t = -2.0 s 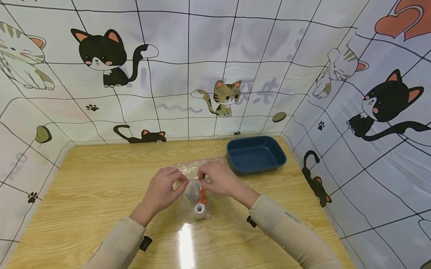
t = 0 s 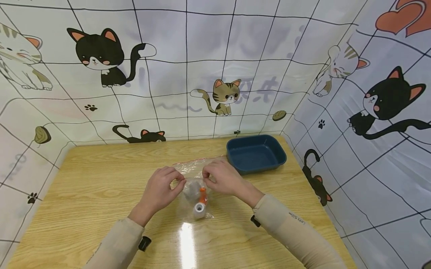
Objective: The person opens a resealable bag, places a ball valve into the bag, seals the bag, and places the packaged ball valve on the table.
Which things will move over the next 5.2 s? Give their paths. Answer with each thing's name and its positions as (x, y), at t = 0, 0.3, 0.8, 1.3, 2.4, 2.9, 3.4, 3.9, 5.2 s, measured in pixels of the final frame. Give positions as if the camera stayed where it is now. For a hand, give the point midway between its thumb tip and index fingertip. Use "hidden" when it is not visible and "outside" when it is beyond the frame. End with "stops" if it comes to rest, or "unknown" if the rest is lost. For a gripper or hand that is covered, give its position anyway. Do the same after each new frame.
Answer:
right hand: (208, 179) (209, 179) (213, 178) (215, 178) (218, 177) (218, 177) (196, 179) (190, 180) (187, 179)

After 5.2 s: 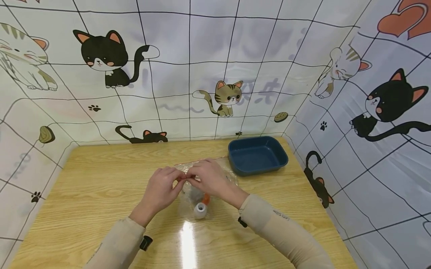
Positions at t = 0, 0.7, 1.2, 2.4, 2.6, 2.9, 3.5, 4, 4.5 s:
clear resealable bag with white and orange ball valve: (197, 197) (198, 197) (198, 197) (198, 196) (199, 196) (197, 196) (196, 197) (186, 198) (167, 188)
left hand: (187, 181) (185, 182) (183, 181) (183, 181) (183, 181) (181, 182) (180, 181) (164, 171) (137, 174)
right hand: (189, 180) (210, 178) (218, 176) (221, 176) (219, 177) (212, 184) (203, 194) (192, 193) (172, 185)

